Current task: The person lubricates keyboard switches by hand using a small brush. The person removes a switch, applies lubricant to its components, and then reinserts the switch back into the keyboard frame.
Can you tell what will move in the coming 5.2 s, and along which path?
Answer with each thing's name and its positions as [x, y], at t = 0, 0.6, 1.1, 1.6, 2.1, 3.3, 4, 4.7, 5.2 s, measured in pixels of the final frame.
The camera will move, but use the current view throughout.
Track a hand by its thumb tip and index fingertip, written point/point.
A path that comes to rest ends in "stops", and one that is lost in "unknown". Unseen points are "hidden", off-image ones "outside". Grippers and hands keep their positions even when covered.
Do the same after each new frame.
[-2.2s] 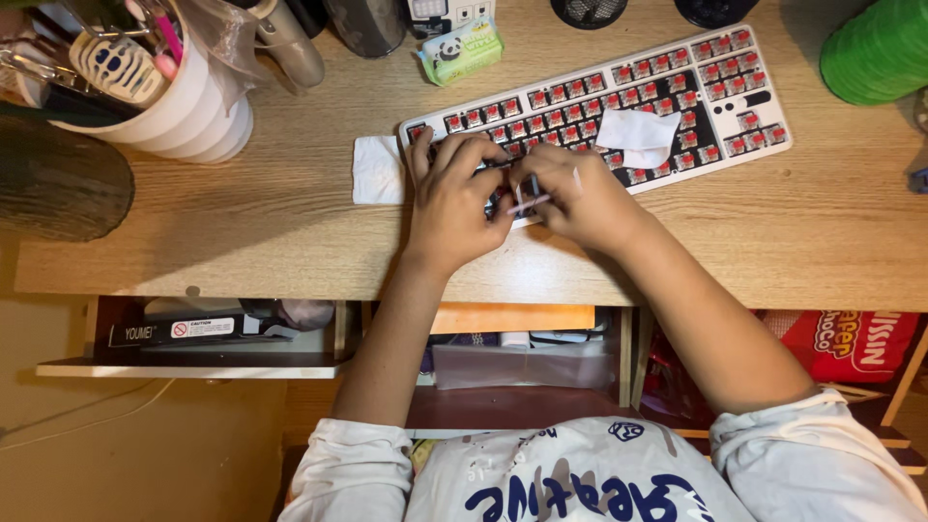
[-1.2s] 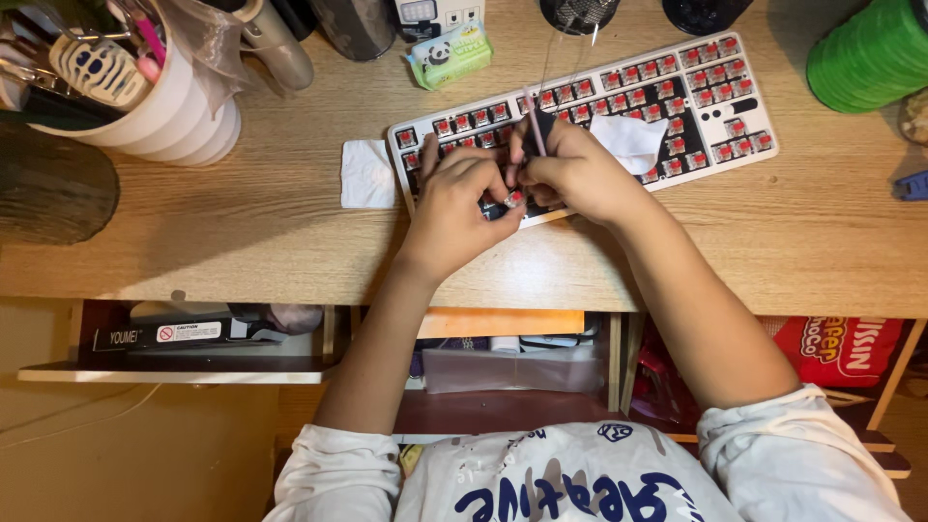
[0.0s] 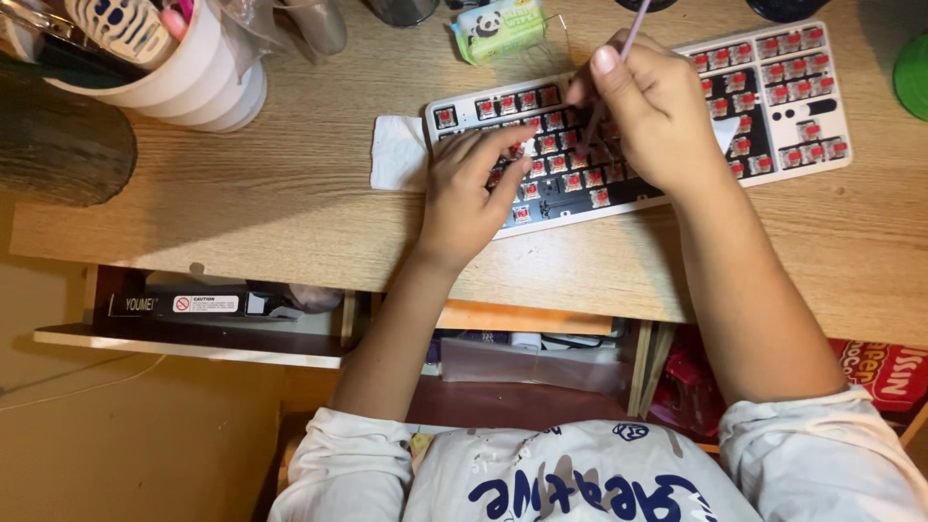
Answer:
thin lilac brush: [615, 70] [650, 74] [639, 76] [640, 80] [652, 80] [608, 97] [638, 68] [645, 80] [649, 97]
left hand: [528, 159]/[528, 130] [529, 163]/[526, 110] [540, 168]/[530, 134] [538, 169]/[535, 140] [537, 168]/[529, 142] [537, 169]/[531, 143] [533, 167]/[534, 136] [524, 161]/[526, 128] [515, 153]/[518, 119]
right hand: [600, 55]/[581, 94] [576, 109]/[596, 112] [565, 120]/[589, 105] [563, 113]/[585, 111] [572, 124]/[596, 116] [556, 130]/[576, 125] [564, 118]/[585, 108] [572, 128]/[591, 118] [571, 125]/[592, 119]

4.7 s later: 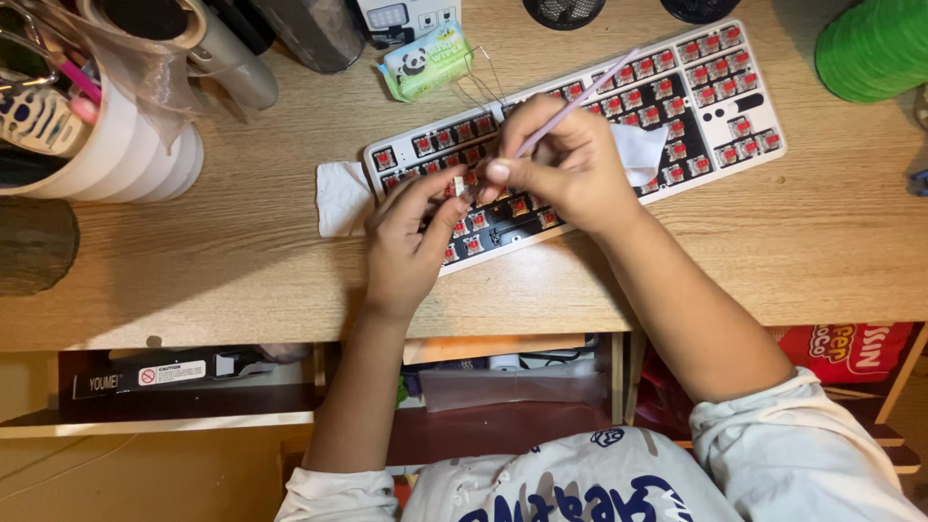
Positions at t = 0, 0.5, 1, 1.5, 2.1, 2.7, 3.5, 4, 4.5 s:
thin lilac brush: [558, 117] [565, 133] [559, 135] [561, 126] [551, 99] [546, 108] [546, 116] [531, 159] hidden
red-stem keyboard switch: [455, 187] [447, 179] [452, 181] [458, 184] [465, 190] [471, 191] [455, 193] [470, 199] [476, 199]
right hand: [498, 168]/[514, 157] [497, 165]/[516, 157] [492, 169]/[507, 160] [495, 166]/[513, 160] [492, 154]/[510, 140] [492, 152]/[510, 143] [488, 165]/[502, 154] [512, 188]/[505, 179] [497, 215]/[495, 207]

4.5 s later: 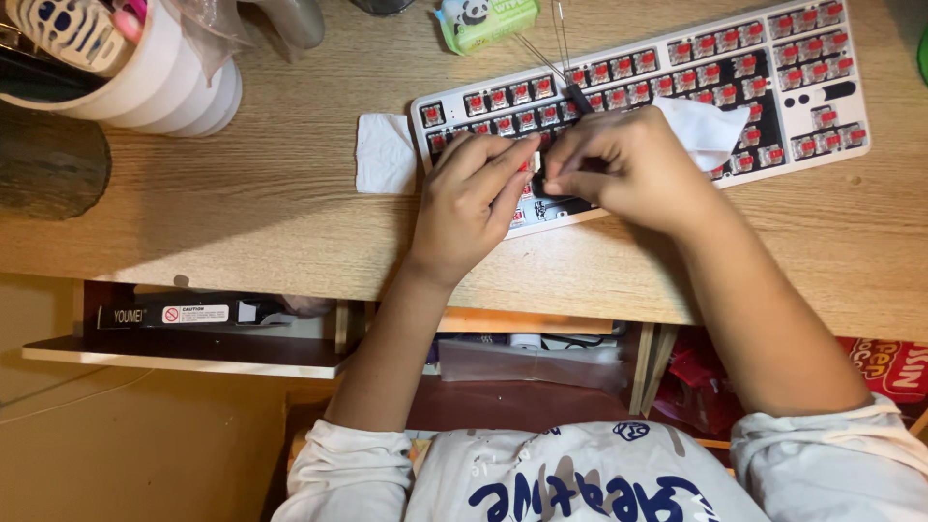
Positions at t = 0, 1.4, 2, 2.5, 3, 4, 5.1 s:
thin lilac brush: hidden [633, 96] [572, 105] [567, 109] [582, 99] [568, 102] [565, 105]
left hand: [524, 173]/[534, 137] [535, 178]/[526, 166] [517, 145]/[531, 129] [526, 162]/[530, 137] [540, 180]/[537, 168] [535, 174]/[530, 176] [539, 181]/[535, 176]
right hand: [549, 184]/[549, 175] [589, 134]/[591, 140] [557, 152]/[543, 138] [547, 164]/[554, 145] [558, 144]/[554, 130] [550, 148]/[543, 131] [547, 149]/[545, 136]

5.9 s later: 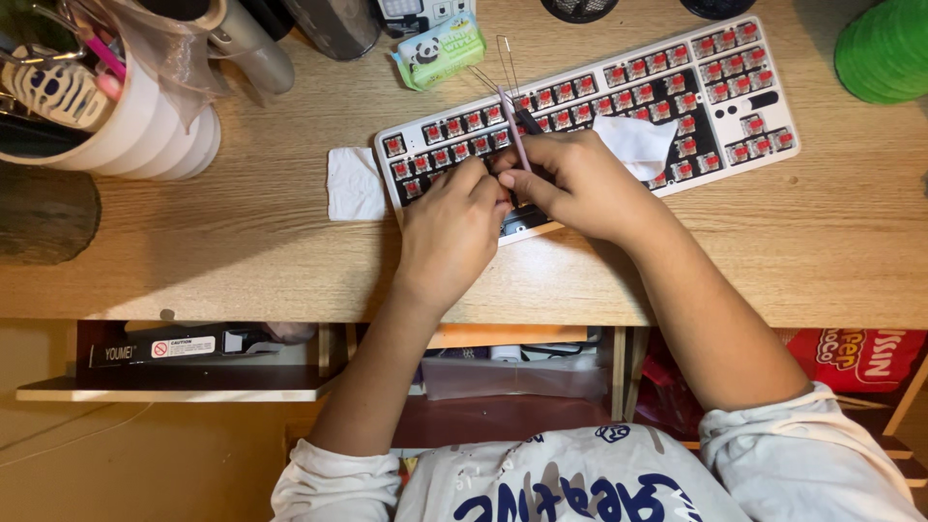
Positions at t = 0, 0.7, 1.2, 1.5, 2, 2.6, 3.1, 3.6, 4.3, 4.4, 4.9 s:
thin lilac brush: [516, 141] [513, 136] [544, 132] [537, 148] [515, 131] [532, 85] [522, 119] [511, 128] [525, 127] [522, 132] [510, 135]
black-handled wire switch puller: [523, 117] [523, 117] [523, 117] [523, 117] [521, 124] [530, 89] [534, 106] [532, 111] [536, 112] [534, 115] [531, 118]
left hand: [509, 208]/[496, 195] [506, 208]/[503, 194] [499, 172]/[497, 172] [522, 185]/[516, 186] [475, 168]/[481, 149] [498, 132]/[513, 122] [500, 156]/[497, 142] stops
right hand: [510, 180]/[504, 165] [510, 176]/[514, 170] [567, 160]/[563, 146] [551, 178]/[563, 157] [540, 152]/[555, 141] [512, 132]/[526, 111] [515, 143]/[506, 115] [517, 145]/[518, 124] [523, 147]/[518, 117] [522, 151]/[517, 121] [514, 150]/[513, 128]

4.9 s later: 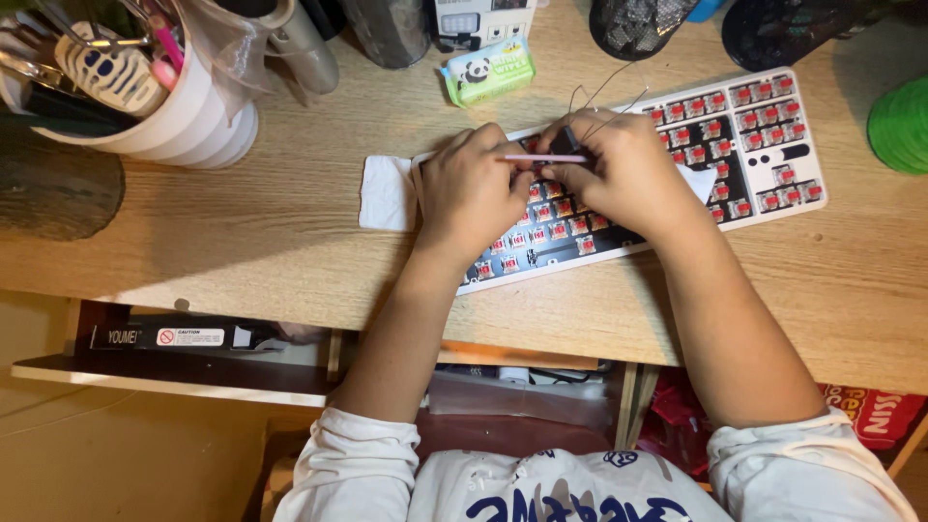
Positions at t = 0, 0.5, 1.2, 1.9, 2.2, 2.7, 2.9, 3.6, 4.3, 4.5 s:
thin lilac brush: [545, 158] [537, 166] [535, 179] [534, 168] [554, 139] [571, 108] [572, 111] [558, 126] [668, 57] [656, 69]
black-handled wire switch puller: [566, 144] [556, 149] [545, 152] [552, 142] [570, 123] [591, 103] [590, 103] [558, 127] stops
red-stem keyboard switch: hidden hidden hidden hidden hidden [532, 159] [531, 153] [531, 152] [549, 156] [552, 155]
left hand: [529, 174]/[524, 163] [531, 175]/[530, 166] [529, 179]/[531, 162] [533, 177]/[525, 165] [545, 172]/[536, 147] [541, 164]/[522, 154] [541, 161]/[527, 143] [540, 163]/[525, 150] [549, 169]/[554, 126] [554, 171]/[552, 115]
right hand: [547, 172]/[549, 152] [550, 177]/[549, 155] [559, 184]/[551, 157] [555, 182]/[556, 166] [546, 160]/[556, 145] [558, 135]/[566, 128] [556, 135]/[569, 132] [557, 154]/[577, 152] [642, 62]/[605, 104] [600, 104]/[609, 96]

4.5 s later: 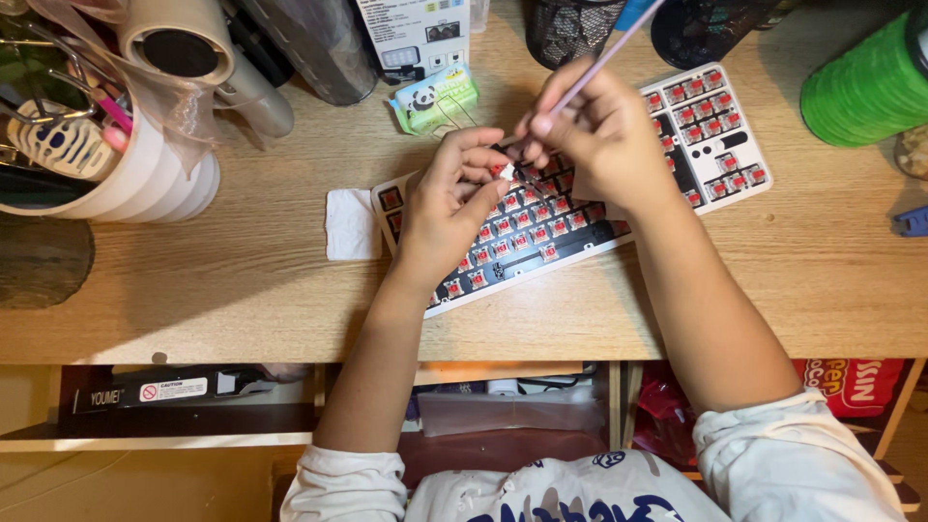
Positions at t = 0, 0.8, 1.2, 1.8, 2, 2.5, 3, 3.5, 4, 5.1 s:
right hand: [536, 120]/[544, 111] [521, 140]/[531, 130] [518, 147]/[528, 136] [538, 115]/[543, 100] [527, 130]/[537, 116] [525, 131]/[538, 125] [534, 124]/[547, 116] [524, 144]/[540, 135] [536, 134]/[551, 125] [531, 121]/[543, 112]

